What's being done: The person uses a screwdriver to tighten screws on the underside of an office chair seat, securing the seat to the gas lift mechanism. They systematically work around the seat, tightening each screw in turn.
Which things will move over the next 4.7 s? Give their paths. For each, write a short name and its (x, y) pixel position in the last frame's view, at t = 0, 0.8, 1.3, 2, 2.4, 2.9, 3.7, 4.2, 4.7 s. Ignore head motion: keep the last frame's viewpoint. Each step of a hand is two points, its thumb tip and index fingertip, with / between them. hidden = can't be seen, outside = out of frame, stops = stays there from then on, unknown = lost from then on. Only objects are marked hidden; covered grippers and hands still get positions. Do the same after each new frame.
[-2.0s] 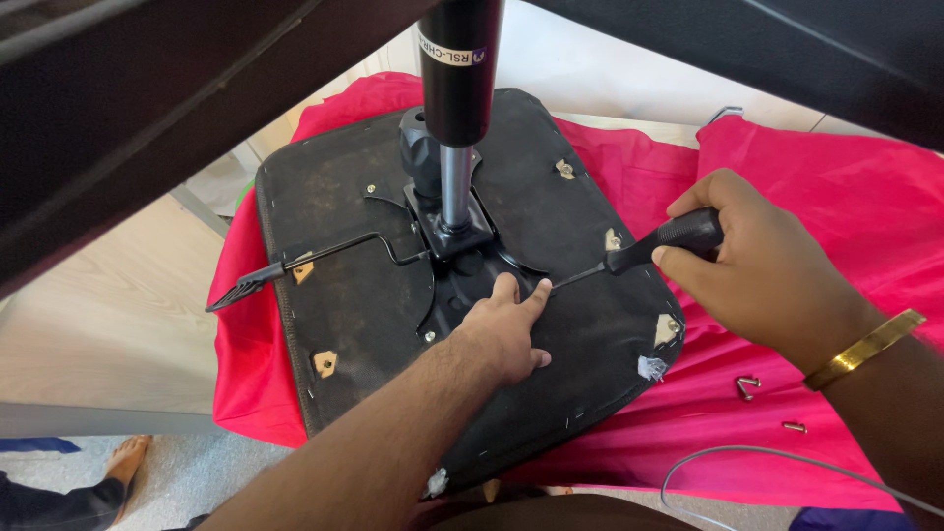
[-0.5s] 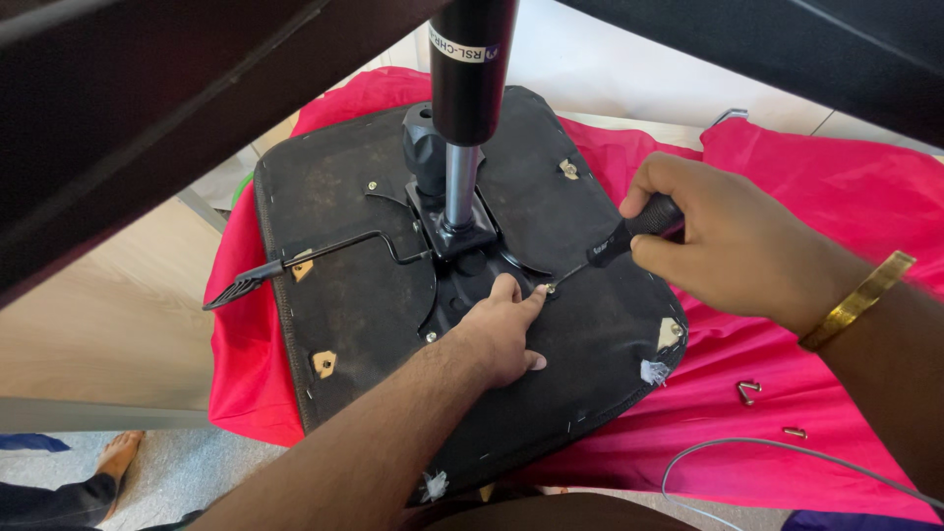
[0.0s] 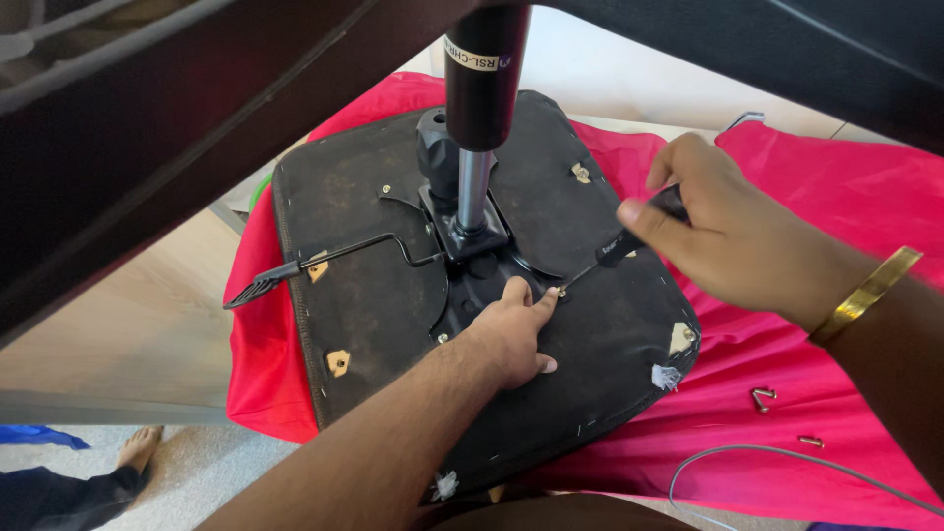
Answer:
black-handled screwdriver: (622, 243) (612, 239) (610, 237) (603, 241) (596, 237) (605, 238) (611, 235) (604, 228) (602, 233)
left hand: (550, 371)/(552, 288) (546, 371)/(550, 288) (547, 370)/(550, 290) (554, 342)/(549, 286) (571, 263)/(598, 211) (584, 266)/(594, 245) (612, 270)/(605, 234) (624, 265)/(613, 218) (614, 263)/(607, 226)
right hand: (632, 218)/(661, 193) (632, 218)/(655, 177) (627, 219)/(647, 182) (612, 228)/(621, 194) (614, 235)/(613, 196) (627, 231)/(625, 198) stops

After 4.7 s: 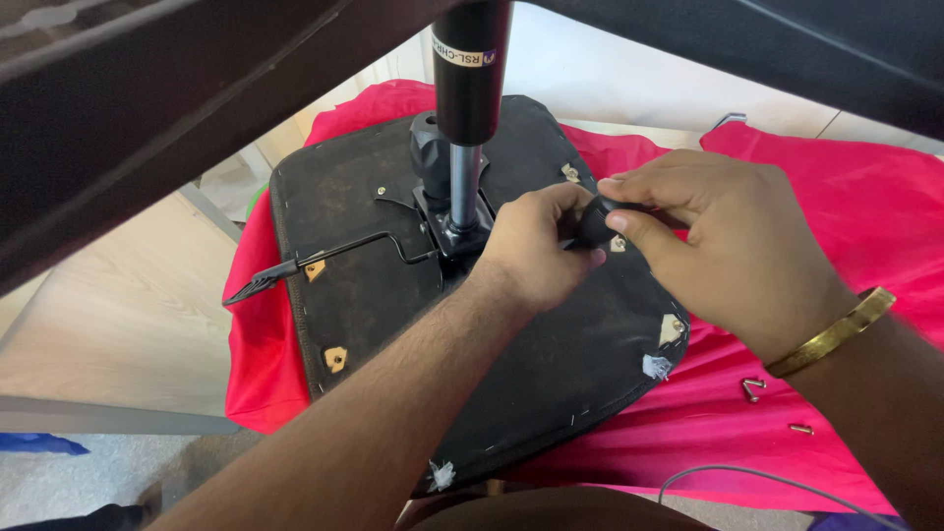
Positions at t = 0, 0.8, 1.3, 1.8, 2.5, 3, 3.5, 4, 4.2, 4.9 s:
black-handled screwdriver: (590, 229) (588, 231) (600, 222) (599, 219) (594, 225) (603, 211) (599, 217) stops
left hand: (604, 257)/(595, 222) (604, 266)/(602, 211) (608, 273)/(578, 238) (579, 253)/(587, 219) (589, 234)/(604, 186) (609, 234)/(613, 181) (607, 239)/(608, 181) (611, 247)/(615, 193) (610, 247)/(605, 195) (622, 252)/(610, 207)
right hand: (617, 222)/(607, 188) (614, 228)/(599, 200) (612, 227)/(608, 176) (631, 216)/(606, 176) (620, 222)/(606, 184) (631, 213)/(626, 171) (632, 207)/(628, 173) (623, 218)/(622, 186) (628, 217)/(620, 181) (626, 218)/(634, 196)

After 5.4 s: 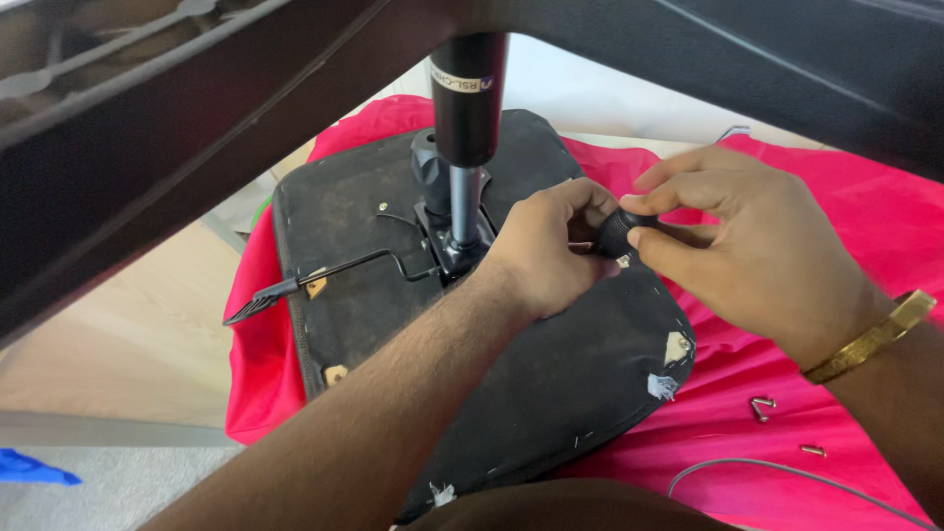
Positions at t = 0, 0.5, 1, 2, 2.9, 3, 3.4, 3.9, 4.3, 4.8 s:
black-handled screwdriver: (612, 240) (617, 239) (623, 243) (607, 242) (623, 252) (649, 251) (696, 283) (671, 339) (675, 326) (646, 336)
left hand: (613, 269)/(616, 224) (618, 272)/(613, 225) (628, 279)/(618, 232) (622, 278)/(605, 233) (579, 325)/(576, 272) (573, 340)/(573, 287) (558, 321)/(567, 300) (546, 330)/(559, 311) (555, 341)/(567, 296) (543, 332)/(569, 320)
right hand: (636, 245)/(633, 207) (639, 238)/(640, 200) (643, 244)/(651, 208) (630, 239)/(626, 212) (652, 240)/(661, 211) (685, 235)/(696, 208) (731, 291)/(756, 272) (689, 386)/(693, 341) (678, 361)/(699, 366) (654, 374)/(680, 376)

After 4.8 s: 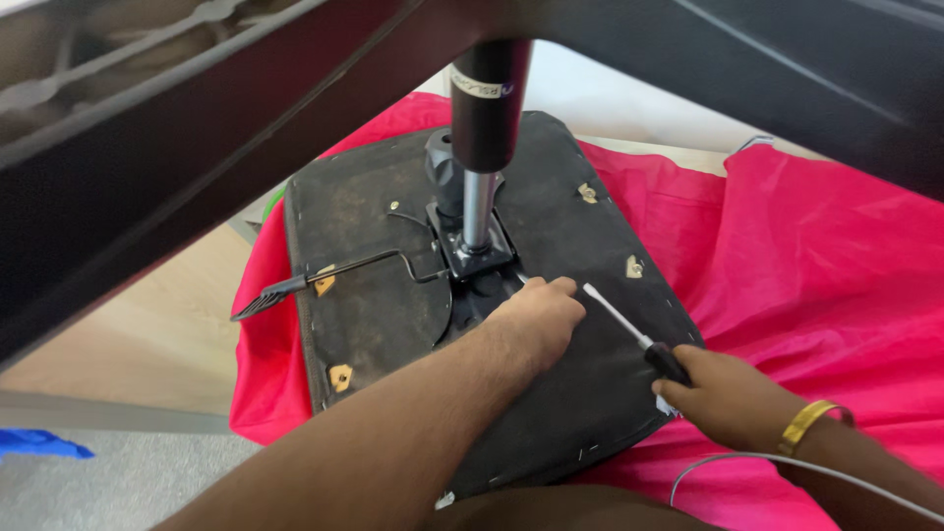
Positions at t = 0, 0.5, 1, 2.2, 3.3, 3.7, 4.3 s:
black-handled screwdriver: (649, 347) (637, 363) stops
left hand: (546, 338)/(572, 327) (558, 323)/(570, 321) (556, 325)/(566, 324) (554, 329)/(571, 326) (567, 334)/(565, 327) (558, 321)/(563, 322) (561, 324)/(567, 324)
right hand: (656, 385)/(682, 388) (649, 416)/(669, 405) (644, 401)/(670, 394) stops

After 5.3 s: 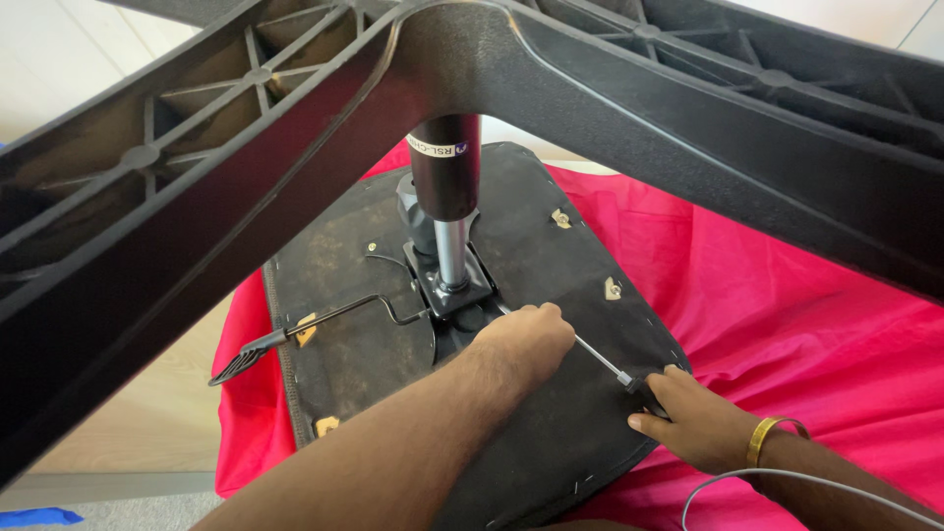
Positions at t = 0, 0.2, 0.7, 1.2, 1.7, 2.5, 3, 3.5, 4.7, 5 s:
left hand: (541, 356)/(546, 357) (542, 356)/(546, 353) (545, 356)/(550, 357) (562, 351)/(548, 347) (546, 356)/(554, 356) (561, 355)/(552, 350) (541, 353)/(548, 353) (541, 346)/(546, 348) (537, 349)/(541, 353) (547, 342)/(554, 342)

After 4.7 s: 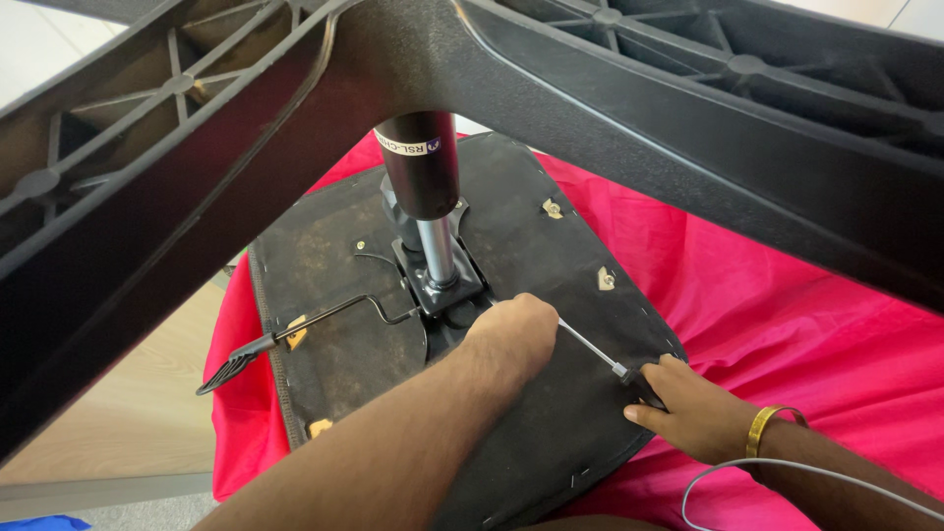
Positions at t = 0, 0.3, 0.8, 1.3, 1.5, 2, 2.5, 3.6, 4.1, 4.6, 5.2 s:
left hand: (531, 341)/(536, 344) (541, 333)/(548, 333) (537, 346)/(544, 340) (543, 333)/(541, 327) (555, 335)/(541, 333) (529, 342)/(540, 345) (531, 339)/(540, 333) (530, 340)/(550, 327) (528, 341)/(548, 328) (533, 341)/(541, 327) (474, 380)/(466, 376)

